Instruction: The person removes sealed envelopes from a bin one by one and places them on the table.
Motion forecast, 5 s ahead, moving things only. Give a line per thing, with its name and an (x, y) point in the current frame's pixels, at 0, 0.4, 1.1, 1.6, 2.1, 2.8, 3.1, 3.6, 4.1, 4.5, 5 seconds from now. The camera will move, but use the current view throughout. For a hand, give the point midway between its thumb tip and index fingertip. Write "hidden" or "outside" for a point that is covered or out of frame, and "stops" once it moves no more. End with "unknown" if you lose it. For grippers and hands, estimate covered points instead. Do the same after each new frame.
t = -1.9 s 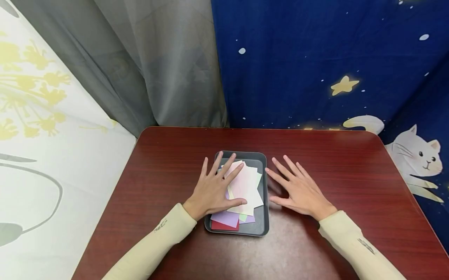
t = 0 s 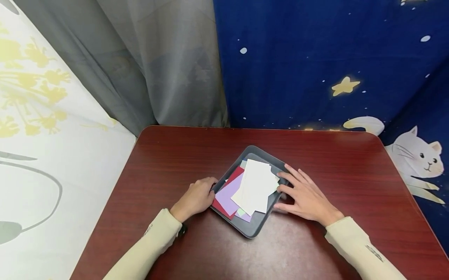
dark gray plastic tray: (250, 191) (255, 191) (260, 189) (261, 190) stops
pale pink envelope: (255, 186) (255, 186) (255, 186) (255, 186) (255, 186) (255, 186) (255, 186) (255, 186) (267, 198) (265, 196) (264, 196)
left hand: (212, 188) (217, 179) (226, 166) (225, 165) (218, 180) stops
right hand: (273, 202) (276, 209) (282, 215) (284, 220) (283, 222) (280, 215) (275, 203) (262, 201) (261, 206) stops

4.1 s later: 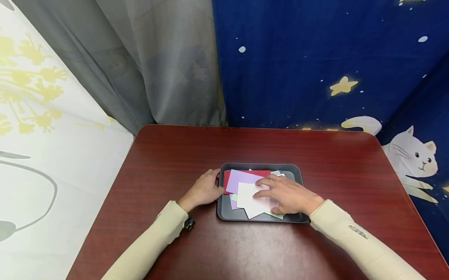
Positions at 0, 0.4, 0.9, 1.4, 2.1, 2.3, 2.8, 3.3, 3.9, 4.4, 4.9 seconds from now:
pale pink envelope: (266, 197) (264, 196) (263, 196) (264, 191) (267, 183) (272, 181) (282, 168) (293, 160) (305, 155) (307, 157) (309, 156)
right hand: (259, 205) (258, 206) (257, 205) (259, 198) (261, 186) (264, 182) (273, 168) (285, 156) (296, 149) stops

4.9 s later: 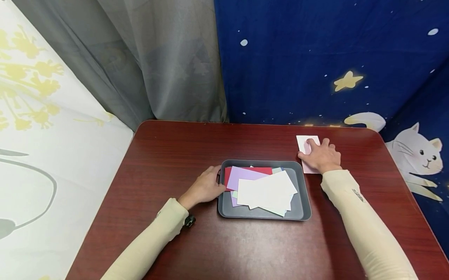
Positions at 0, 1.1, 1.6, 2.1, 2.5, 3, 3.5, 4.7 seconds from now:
right hand: (301, 147) (303, 146) (300, 147) (281, 155) (267, 166) (253, 194) stops

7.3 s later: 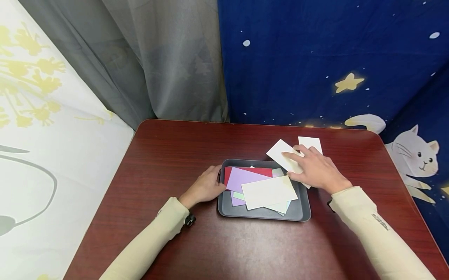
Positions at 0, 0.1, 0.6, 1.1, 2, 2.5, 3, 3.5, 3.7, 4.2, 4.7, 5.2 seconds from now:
cream envelope: (290, 163) (292, 161) (303, 156) (317, 154) (336, 154) (340, 156) stops
right hand: (283, 164) (285, 162) (295, 156) (307, 153) (326, 150) (330, 151) (330, 153) (330, 154) (330, 154) (324, 152) (307, 152) (289, 157)

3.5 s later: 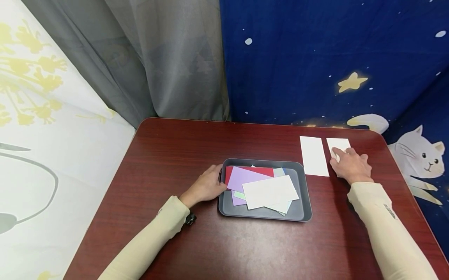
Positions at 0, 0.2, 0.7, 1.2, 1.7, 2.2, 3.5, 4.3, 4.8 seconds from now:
right hand: (332, 154) (332, 154) (326, 152) (309, 152) (291, 157) (274, 174) (261, 200) stops

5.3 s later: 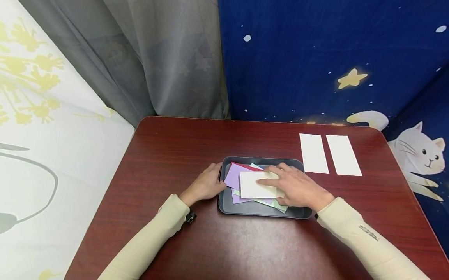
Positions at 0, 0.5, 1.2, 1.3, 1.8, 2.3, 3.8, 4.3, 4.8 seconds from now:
cream envelope: (267, 184) (269, 181) (273, 174) (274, 172) (281, 165) (289, 158) (330, 151) (343, 151) (361, 154)
right hand: (263, 191) (265, 188) (270, 181) (271, 179) (278, 172) (285, 165) (322, 156) (337, 154) (355, 155)

